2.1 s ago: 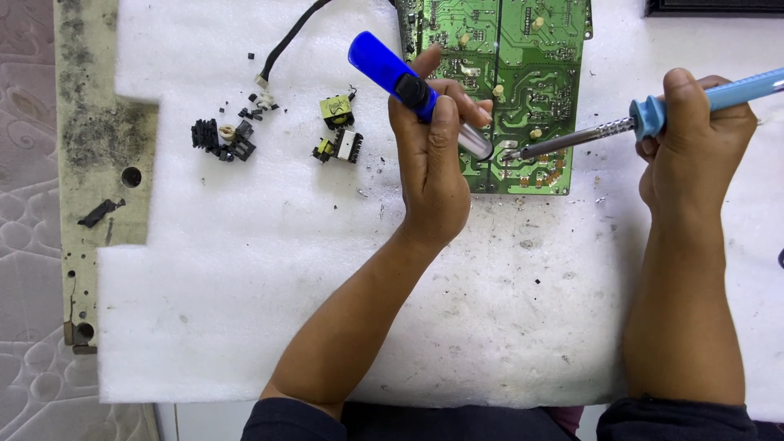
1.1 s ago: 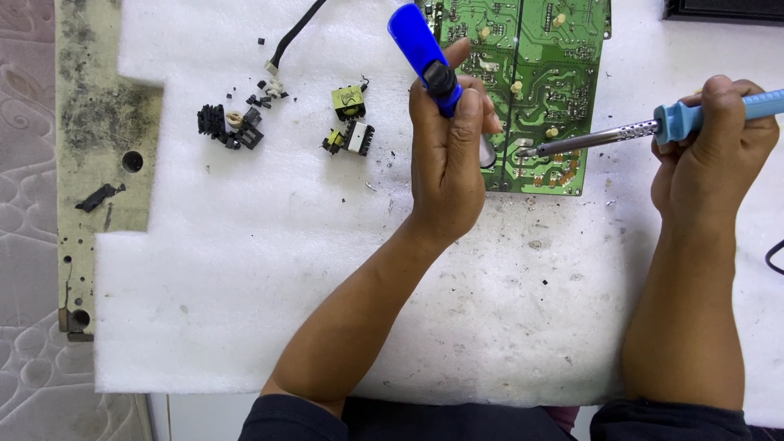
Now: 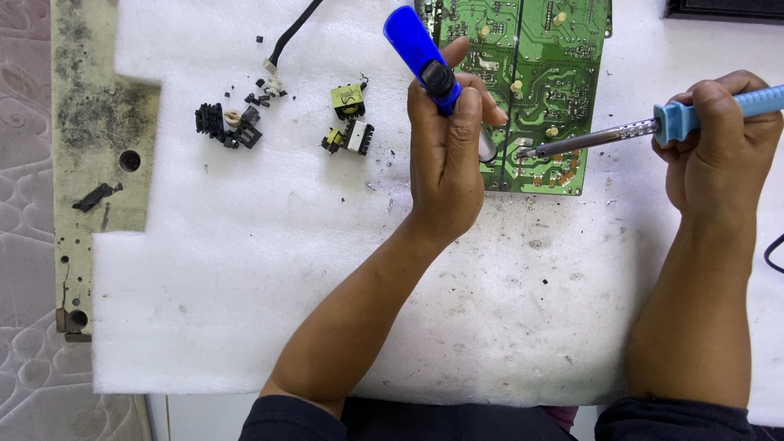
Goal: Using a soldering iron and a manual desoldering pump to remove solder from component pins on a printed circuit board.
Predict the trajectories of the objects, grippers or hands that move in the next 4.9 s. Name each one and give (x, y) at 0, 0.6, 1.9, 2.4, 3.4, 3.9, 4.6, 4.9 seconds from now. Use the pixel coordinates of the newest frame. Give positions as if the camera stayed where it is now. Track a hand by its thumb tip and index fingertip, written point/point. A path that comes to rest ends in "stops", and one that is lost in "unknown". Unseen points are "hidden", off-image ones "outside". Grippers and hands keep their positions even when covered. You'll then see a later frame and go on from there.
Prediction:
blue desoldering pump: (443, 92) (437, 86) (460, 92) (476, 98) (346, 79) (381, 71) (471, 100) (473, 98)
light blue soldering iron: (673, 123) (674, 126) (674, 130) (681, 129) (711, 119) (698, 122) (691, 124) (688, 124)
left hand: (467, 100)/(465, 49) (458, 91)/(451, 39) (482, 100)/(485, 49) (498, 104)/(503, 56) (329, 53)/(354, 15) (392, 72)/(402, 32) (501, 108)/(503, 66) (504, 110)/(506, 68)
right hand: (700, 82)/(707, 101) (691, 90)/(703, 105) (695, 98)/(713, 108) (716, 86)/(719, 112) (753, 81)/(728, 105) (743, 78)/(737, 106) (729, 79)/(712, 109) (726, 78)/(715, 110)

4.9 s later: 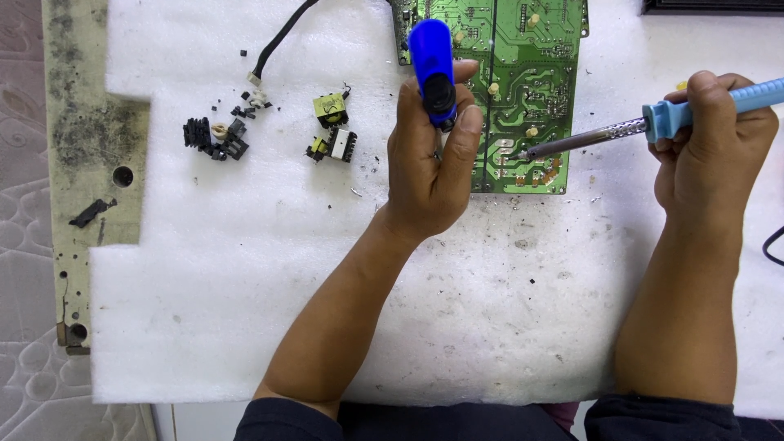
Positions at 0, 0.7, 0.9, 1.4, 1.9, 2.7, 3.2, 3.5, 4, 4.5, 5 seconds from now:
blue desoldering pump: (440, 105) (442, 106) (442, 106) (429, 100) (420, 91) (445, 79) (454, 86) (460, 86) (464, 87) (457, 86) (455, 83)
light blue soldering iron: (664, 120) (664, 121) (663, 121) (664, 134) (651, 143) (649, 144) (657, 142) (655, 148) (657, 147) (664, 127) (666, 125)
left hand: (470, 116)/(470, 75) (470, 117)/(470, 74) (471, 118)/(470, 72) (456, 111)/(458, 66) (444, 101)/(444, 53) (468, 87)/(470, 37) (480, 92)/(480, 42) (484, 96)/(485, 45) (489, 98)/(489, 45) (482, 95)/(481, 44) (480, 91)/(479, 41)
right hand: (698, 74)/(689, 106) (702, 74)/(699, 104) (700, 75)/(697, 104) (698, 95)/(712, 110) (680, 109)/(704, 121) (683, 112)/(699, 130) (694, 108)/(709, 129) (686, 116)/(704, 129) (677, 111)/(690, 121) (705, 83)/(702, 108) (712, 78)/(705, 100)

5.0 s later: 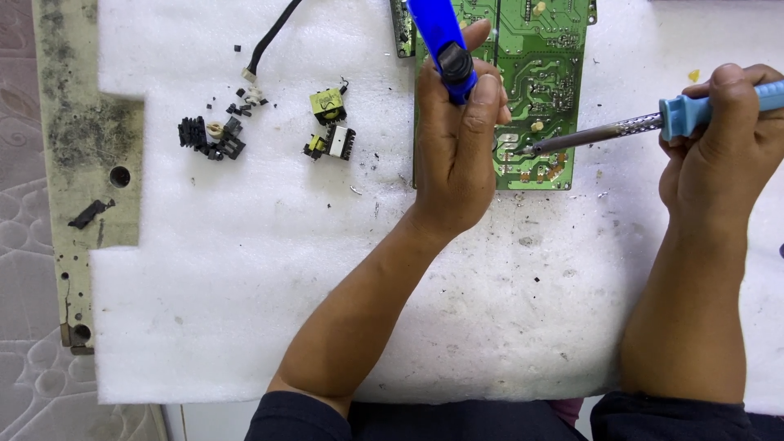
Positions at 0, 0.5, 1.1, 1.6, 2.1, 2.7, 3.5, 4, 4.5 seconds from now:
blue desoldering pump: (457, 77) (458, 78) (460, 82) (466, 86) (467, 88) (471, 89) (441, 78) (337, 76) (358, 73)
light blue soldering iron: (680, 116) (678, 116) (677, 112) (676, 114) (672, 117) (672, 119) (723, 104) (694, 107) (688, 109)
left hand: (483, 86)/(482, 32) (484, 88)/(483, 32) (490, 92)/(490, 39) (496, 97)/(495, 42) (495, 99)/(495, 42) (499, 100)/(500, 46) (447, 78)/(496, 81) (314, 49)/(340, 13) (330, 35)/(382, 25)
right hand: (730, 66)/(722, 90) (724, 68)/(722, 87) (705, 74)/(707, 86) (701, 74)/(706, 85) (690, 81)/(706, 88) (694, 83)/(712, 88) (778, 55)/(743, 89) (736, 65)/(716, 91) (731, 62)/(727, 84)

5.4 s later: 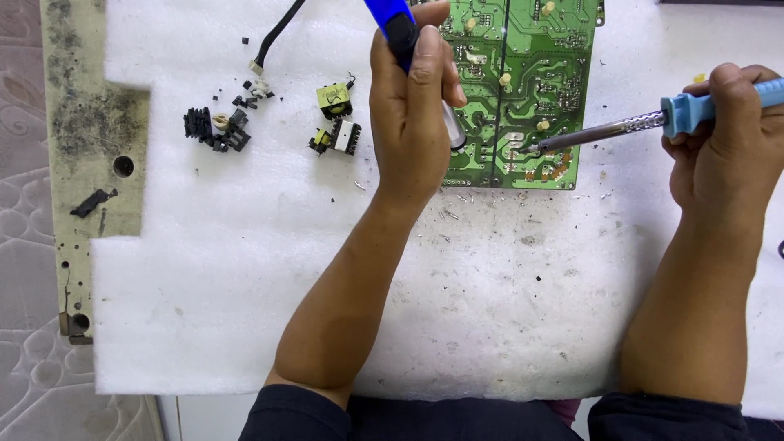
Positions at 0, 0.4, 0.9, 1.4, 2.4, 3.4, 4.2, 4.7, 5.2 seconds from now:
blue desoldering pump: (412, 56) (416, 58) (457, 69) (458, 76) (477, 82) (368, 95) (394, 64) (402, 64) (406, 65)
light blue soldering iron: (682, 114) (682, 115) (681, 136) (677, 141) (677, 143) (700, 119) (671, 122) stops
left hand: (430, 45)/(444, 14) (439, 50)/(450, 16) (489, 72)/(478, 9) (482, 81)/(482, 27) (505, 91)/(500, 35) (290, 72)/(411, 138) (391, 47)/(418, 29) (413, 51)/(432, 29) (424, 52)/(440, 30)
right hand: (723, 66)/(718, 93) (722, 67)/(717, 93) (713, 105)/(711, 118) (707, 107)/(704, 118) (699, 104)/(714, 116) (749, 76)/(745, 103) (713, 74)/(712, 99) stops

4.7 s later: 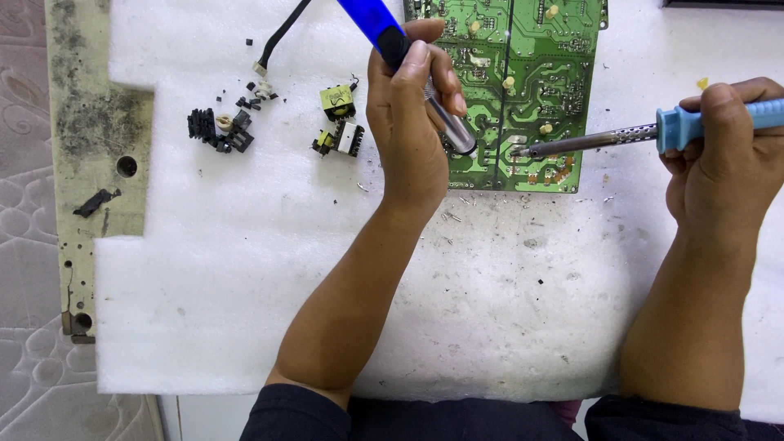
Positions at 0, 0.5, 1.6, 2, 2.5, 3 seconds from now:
blue desoldering pump: (408, 67) (413, 68) (446, 58) (453, 70) (461, 76) (459, 76)
left hand: (419, 54)/(439, 33) (431, 55)/(446, 34) (474, 60)/(469, 12) (482, 77)/(476, 25) (491, 81)/(485, 29) (490, 81)/(482, 29)
right hand: (717, 84)/(720, 104) (718, 84)/(717, 107) (699, 110)/(714, 122) (692, 104)/(707, 114) (694, 105)/(718, 117) (705, 91)/(716, 111)

